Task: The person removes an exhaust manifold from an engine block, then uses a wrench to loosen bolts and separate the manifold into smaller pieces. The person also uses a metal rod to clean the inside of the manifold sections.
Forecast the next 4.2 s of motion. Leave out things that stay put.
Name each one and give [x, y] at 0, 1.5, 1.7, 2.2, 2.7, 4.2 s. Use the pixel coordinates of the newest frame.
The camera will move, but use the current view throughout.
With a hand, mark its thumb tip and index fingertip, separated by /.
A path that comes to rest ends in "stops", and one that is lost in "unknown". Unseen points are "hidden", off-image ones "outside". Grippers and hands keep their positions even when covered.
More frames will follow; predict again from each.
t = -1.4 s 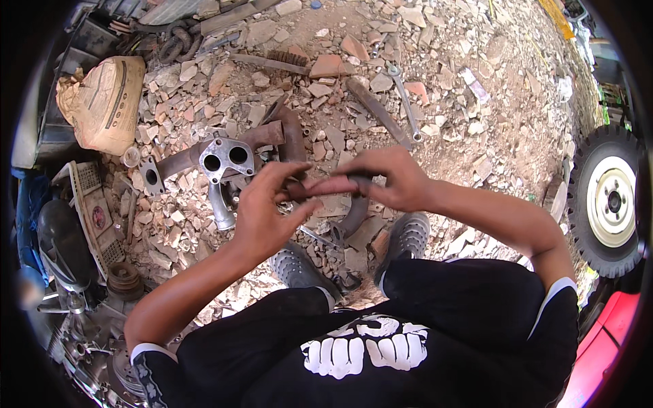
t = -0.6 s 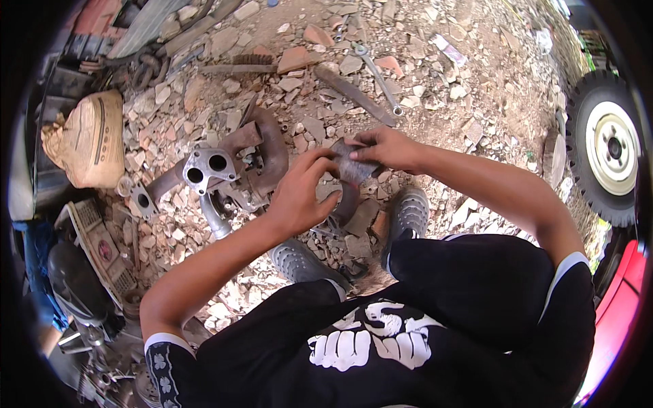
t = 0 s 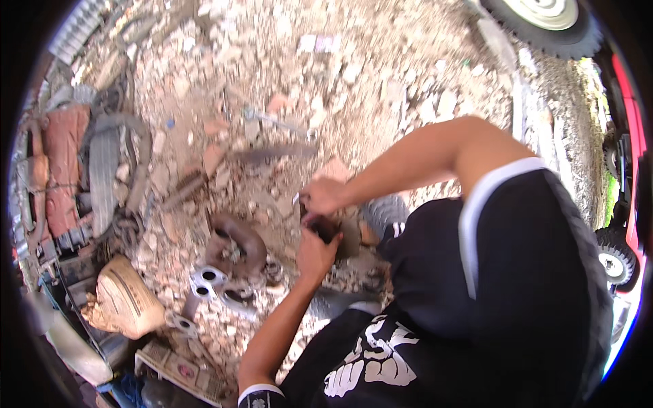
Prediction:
curved rusty exhaust pipe with flange: [324, 230] [318, 227] [316, 223] [262, 264] [279, 251] [303, 266]
folded reddish sandpaper: [305, 207] [307, 202] [310, 194] [277, 231] [277, 216] [329, 217]
left hand: [340, 236]/[306, 225] [335, 235]/[306, 228] [332, 232]/[306, 227] [279, 258]/[259, 255] [298, 251]/[277, 252] [323, 270]/[310, 264]
right hand: [303, 205]/[306, 201] [311, 197]/[312, 192] [311, 189]/[314, 185] [264, 242]/[269, 231] [257, 223]/[274, 211] [311, 217]/[318, 226]

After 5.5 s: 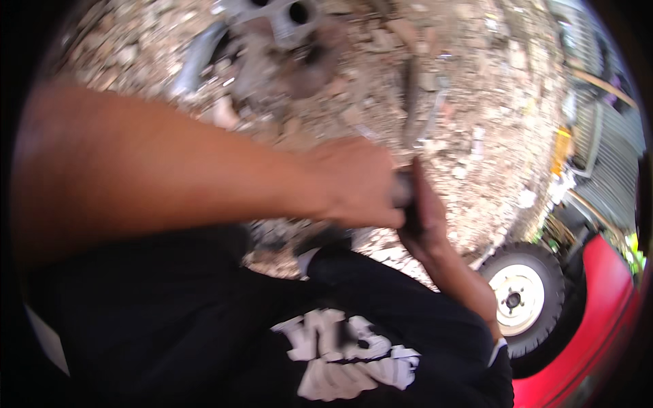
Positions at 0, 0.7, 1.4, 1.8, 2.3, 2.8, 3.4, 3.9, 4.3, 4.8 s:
curved rusty exhaust pipe with flange: [393, 191] [364, 170] [360, 173] [364, 170] [355, 169] [350, 116] [499, 71] [445, 91] [418, 58] [454, 181]
folded reddish sandpaper: [419, 199] [394, 181] [395, 194] [399, 192] [407, 158] [479, 144] hidden [589, 114] [575, 108] [580, 121]
left hand: [385, 219]/[355, 192] [368, 199]/[337, 171] [361, 196]/[339, 158] [359, 198]/[346, 155] [356, 193]/[350, 149] [383, 150]/[355, 108] [585, 92]/[486, 63] [526, 137]/[442, 86] [518, 117]/[424, 56] [500, 187]/[447, 123]
right hand: [418, 164]/[393, 168] [394, 163]/[373, 152] [405, 162]/[381, 149] [403, 175]/[384, 149] [421, 146]/[404, 134] [476, 145]/[467, 110] unknown

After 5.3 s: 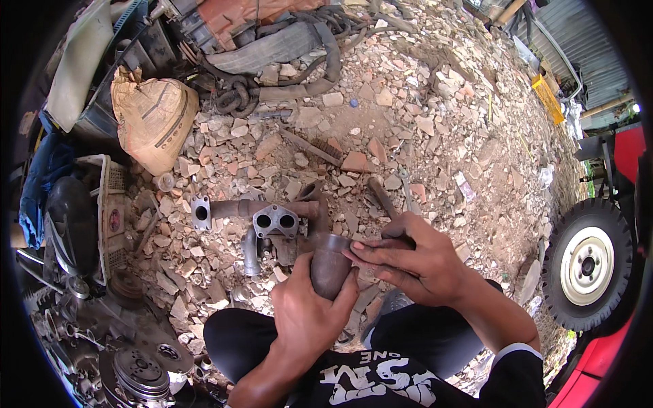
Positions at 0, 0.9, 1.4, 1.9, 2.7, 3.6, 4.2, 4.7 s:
curved rusty exhaust pipe with flange: [329, 275] [323, 279] [344, 275] [310, 270] [320, 280] [336, 278] [340, 279] [343, 281]
folded reddish sandpaper: [375, 250] [371, 248] [375, 262] [375, 228] [361, 241] [369, 244] stops
left hand: [356, 276]/[324, 260] [335, 281]/[323, 263] [370, 274]/[334, 258] [298, 256]/[308, 254] [296, 248]/[322, 243] [360, 268]/[338, 254] [365, 273]/[336, 253] [366, 278]/[334, 252]
right hand: [375, 273]/[356, 251] [375, 232]/[358, 245] [364, 232]/[341, 245] [381, 209]/[364, 223] [356, 249]/[349, 231] [358, 255]/[362, 238] [359, 257]/[362, 239] [365, 255]/[366, 240]

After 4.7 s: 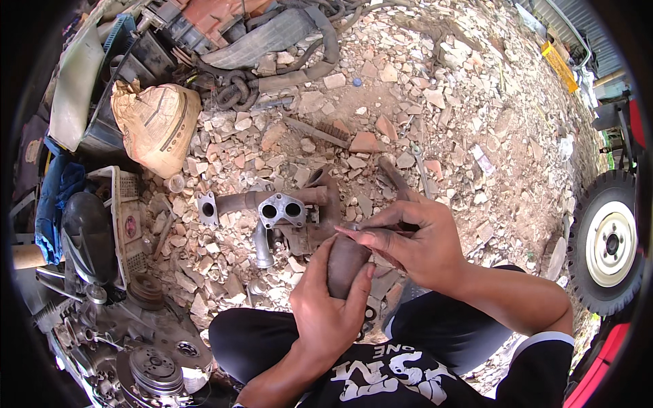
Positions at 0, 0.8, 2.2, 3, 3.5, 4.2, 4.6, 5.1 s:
curved rusty exhaust pipe with flange: [345, 271] [333, 269] [359, 271] [355, 281] [369, 284] [313, 272] [338, 295] [341, 298]
folded reddish sandpaper: [373, 233] [379, 236] [388, 235] [374, 238] [374, 227] [404, 199] [364, 246] [364, 240]
left hand: [369, 267]/[334, 240] [359, 267]/[322, 238] [368, 274]/[346, 235] [367, 283]/[343, 257] [379, 289]/[356, 262] [331, 264]/[313, 251] [319, 261]/[344, 248] [331, 257]/[350, 258]
right hand: [364, 241]/[365, 225] [369, 243]/[369, 226] [372, 238]/[356, 226] [365, 247]/[347, 218] [361, 240]/[347, 212] [391, 193]/[382, 193] [350, 264]/[353, 240] [351, 257]/[363, 248]

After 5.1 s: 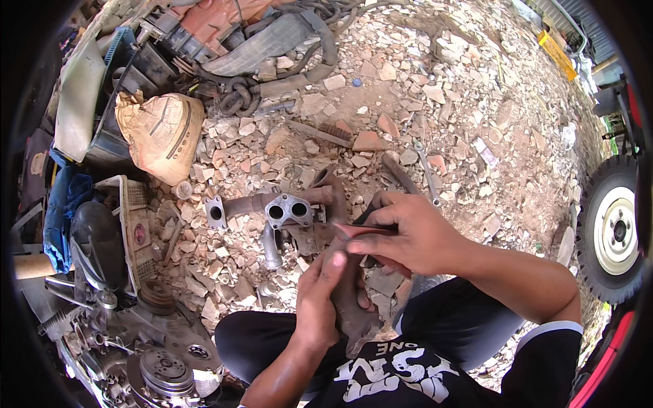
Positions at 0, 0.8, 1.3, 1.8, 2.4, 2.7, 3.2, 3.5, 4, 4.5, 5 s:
curved rusty exhaust pipe with flange: [347, 293] [336, 287] [361, 291] [362, 279] [365, 275] [356, 278] [341, 290] [330, 294] [367, 274] [361, 272] [361, 272]
folded reddish sandpaper: [367, 234] [402, 223] [390, 247] [381, 235] [368, 226] [373, 238] [409, 198] [381, 210] [340, 193] [330, 201] [330, 202]
left hand: [335, 252]/[355, 253] [307, 245]/[355, 246] [332, 255]/[375, 260] [352, 256]/[349, 241] [365, 262]/[355, 245] [358, 258]/[353, 242] [330, 258]/[340, 254] [341, 281]/[321, 267] [371, 280]/[367, 258] [297, 195]/[292, 195] [301, 199]/[292, 199]
right hand: [355, 251]/[367, 242] [389, 194]/[374, 202] [382, 260]/[367, 234] [367, 247]/[356, 223] [354, 241]/[352, 218] [361, 248]/[354, 228] [402, 181]/[394, 180] [377, 212]/[377, 201] [342, 201]/[336, 190] [326, 194]/[325, 205] [331, 208]/[326, 209]

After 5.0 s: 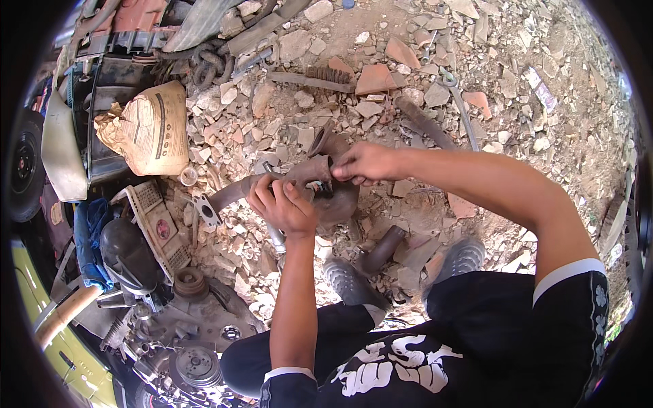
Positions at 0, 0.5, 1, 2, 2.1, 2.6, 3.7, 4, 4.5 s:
folded reddish sandpaper: [336, 169] [339, 167] [342, 164] [338, 168] [336, 160] [369, 148] [335, 158] stops
right hand: [337, 178]/[333, 177] [344, 180]/[336, 174] [350, 174]/[339, 171] [336, 164]/[331, 169] [337, 160]/[334, 167] [371, 153]/[357, 145] [335, 162]/[339, 152] [338, 159]/[339, 149] [335, 161]/[343, 159]

